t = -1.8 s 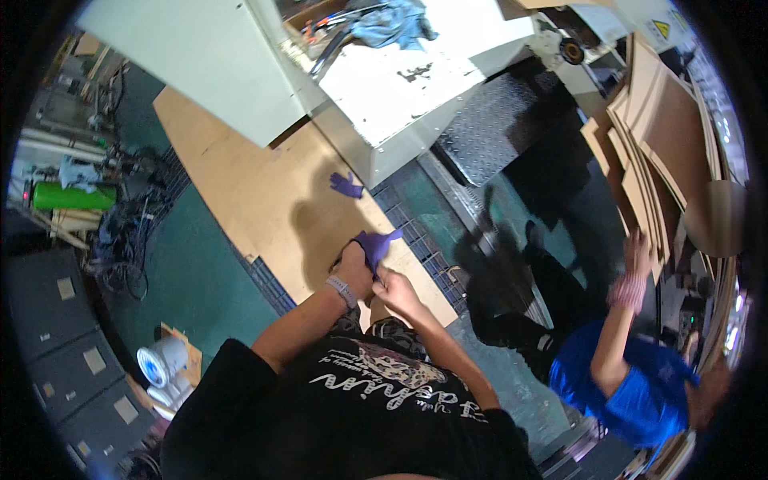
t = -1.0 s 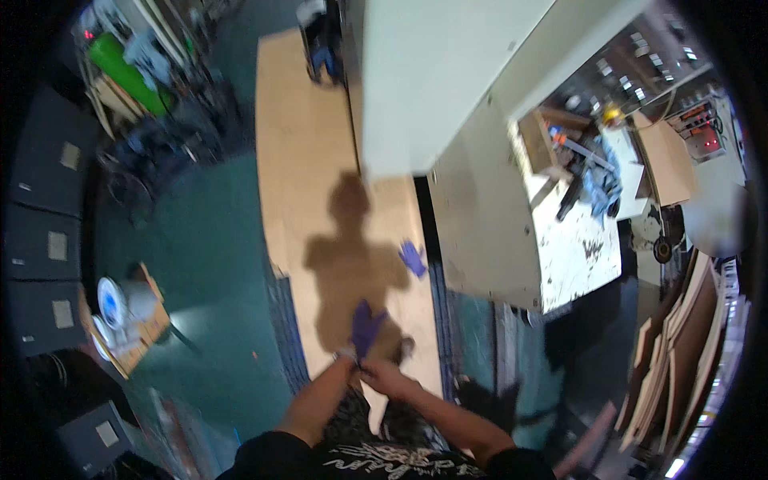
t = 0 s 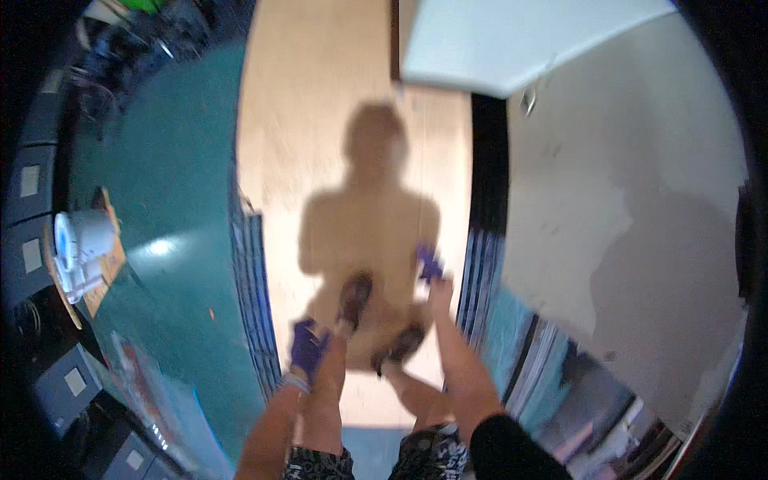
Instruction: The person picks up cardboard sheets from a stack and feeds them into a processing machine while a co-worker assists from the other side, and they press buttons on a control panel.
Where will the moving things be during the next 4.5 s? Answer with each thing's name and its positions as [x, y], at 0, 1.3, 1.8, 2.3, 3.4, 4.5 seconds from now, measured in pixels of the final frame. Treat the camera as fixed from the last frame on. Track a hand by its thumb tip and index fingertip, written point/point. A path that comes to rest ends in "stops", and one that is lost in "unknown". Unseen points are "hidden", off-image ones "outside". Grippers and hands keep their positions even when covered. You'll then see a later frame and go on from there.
purple work glove: [428, 264] outside hidden hidden hidden hidden
left hand: [323, 330]/[313, 320] outside unknown
right hand: [434, 269]/[435, 274] outside unknown

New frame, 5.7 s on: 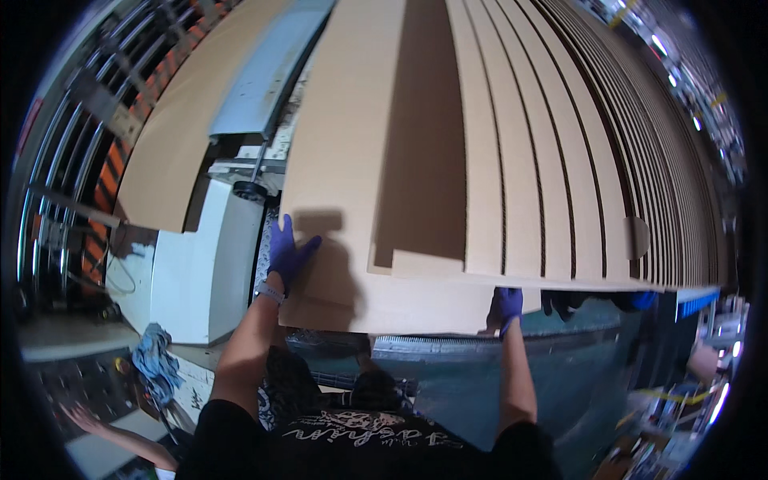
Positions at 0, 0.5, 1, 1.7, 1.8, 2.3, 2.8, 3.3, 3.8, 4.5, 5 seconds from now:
bundle of brown cardboard sheets: [366, 168] [330, 167] [238, 144] [216, 116] [188, 123] [154, 171] [105, 184] [206, 112] [191, 96] [151, 117] [159, 108]
left hand: [319, 241]/[287, 216] [270, 294]/[267, 286] [158, 232]/[158, 230] [56, 349]/[50, 329] [49, 371]/[35, 341] unknown
right hand: [496, 287]/[499, 286] [483, 332]/[479, 346] [392, 316]/[370, 323] [306, 316]/[288, 319] [298, 304]/[279, 301] [270, 270]/[242, 274] [266, 258]/[232, 267] [325, 207]/[327, 203] [285, 140]/[289, 154] [332, 177]/[332, 152] [218, 88]/[227, 83]

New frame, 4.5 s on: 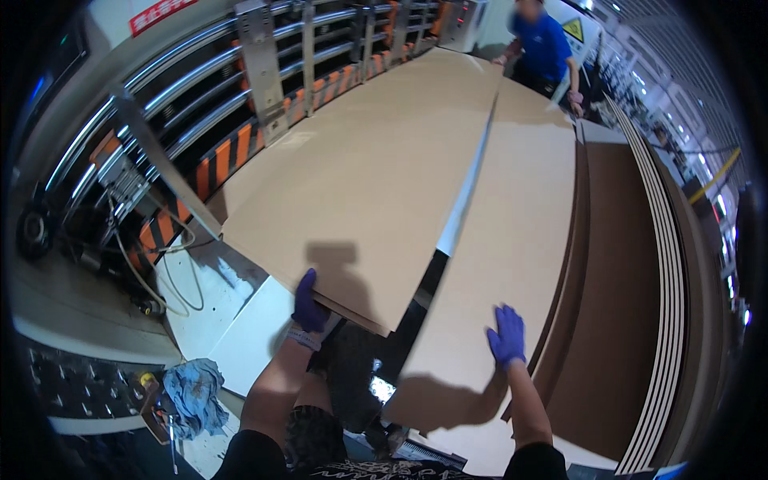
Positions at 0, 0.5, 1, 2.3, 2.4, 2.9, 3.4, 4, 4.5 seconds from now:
bundle of brown cardboard sheets: [366, 174] [369, 159] [320, 164] [403, 163] stops
bundle of brown cardboard sheets: [510, 240] [510, 240] [510, 240] [533, 325] [532, 322] [536, 300] [520, 283] [517, 306] [527, 360]
left hand: [311, 273]/[326, 268] [345, 245]/[326, 208] [266, 248]/[273, 241] [456, 396]/[449, 391] [451, 392]/[446, 385] [378, 329]/[379, 319] [324, 325]/[335, 297] [202, 334]/[215, 218] unknown
right hand: [490, 332]/[500, 309] [516, 249]/[496, 225] [328, 246]/[348, 241] [559, 444]/[560, 446] [553, 439]/[553, 440] [527, 449]/[516, 440] [508, 442]/[485, 432] [486, 429]/[461, 417] [514, 424]/[489, 409]

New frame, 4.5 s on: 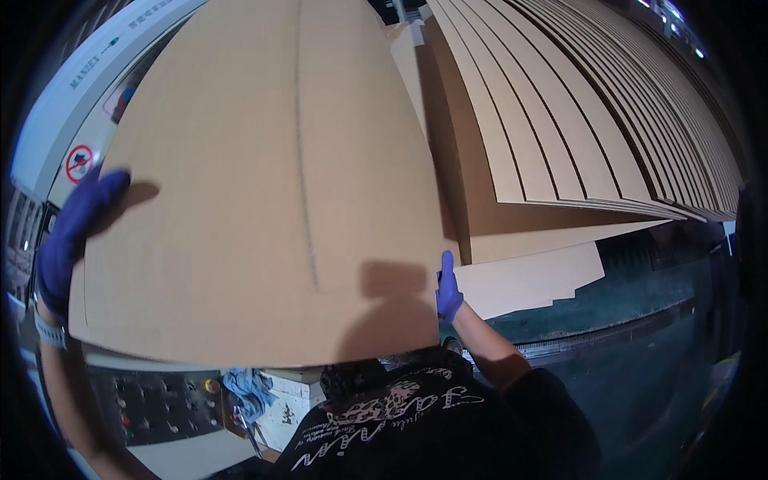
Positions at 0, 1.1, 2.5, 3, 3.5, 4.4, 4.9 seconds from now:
bundle of brown cardboard sheets: [270, 180] [428, 107] [223, 158] [248, 165] [214, 165] [249, 181] [260, 163]
left hand: [125, 234]/[135, 175] [460, 284]/[409, 242] [221, 244]/[215, 234] [263, 278]/[275, 270] [192, 238]/[199, 232] [274, 295]/[277, 291] [380, 277]/[371, 269]
right hand: [448, 252]/[416, 253] [436, 264]/[454, 212] [333, 228]/[314, 228] [363, 231]/[356, 244] [279, 182]/[273, 187] [270, 237]/[283, 221] [410, 259]/[400, 254]

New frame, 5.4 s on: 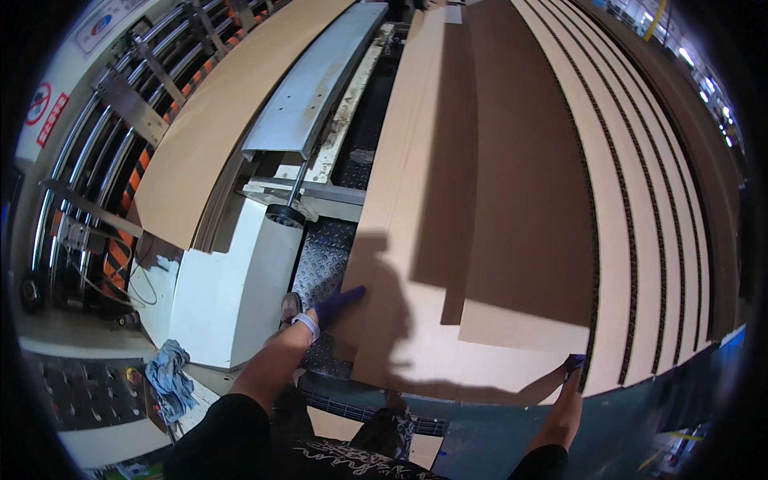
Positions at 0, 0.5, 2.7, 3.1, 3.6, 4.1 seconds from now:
bundle of brown cardboard sheets: [420, 216] [408, 203] [159, 133] [120, 132] [163, 133] [145, 123]
left hand: [342, 273]/[363, 281] [331, 288]/[336, 286] unknown
right hand: [573, 343]/[569, 341] [539, 338]/[533, 334] [270, 259]/[250, 265] [234, 218]/[215, 220] [253, 216]/[259, 212] [47, 135]/[68, 114]

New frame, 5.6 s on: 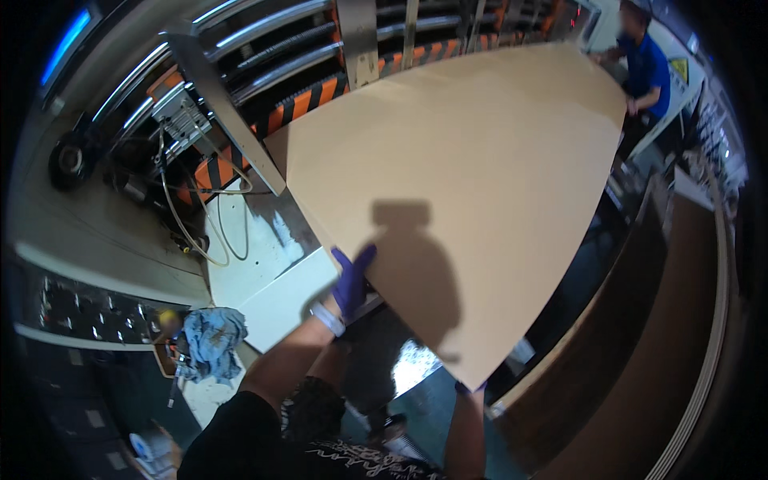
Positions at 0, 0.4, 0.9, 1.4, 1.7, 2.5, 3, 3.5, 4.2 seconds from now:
bundle of brown cardboard sheets: [456, 168] [429, 156] [478, 172] [602, 207] stops
bundle of brown cardboard sheets: hidden hidden hidden hidden [618, 370] [626, 368] [611, 349] [627, 353] [633, 342]
left hand: [372, 249]/[381, 244] [295, 251]/[298, 241] [331, 275]/[324, 250] [332, 228]/[328, 218] [442, 373]/[446, 365] outside/[572, 475] outside outside/[577, 473] outside/[575, 472]
right hand: [486, 350]/[480, 330] [392, 255]/[405, 252] [408, 229]/[439, 222] [412, 296]/[416, 282] outside/[480, 479] outside outside outside outside

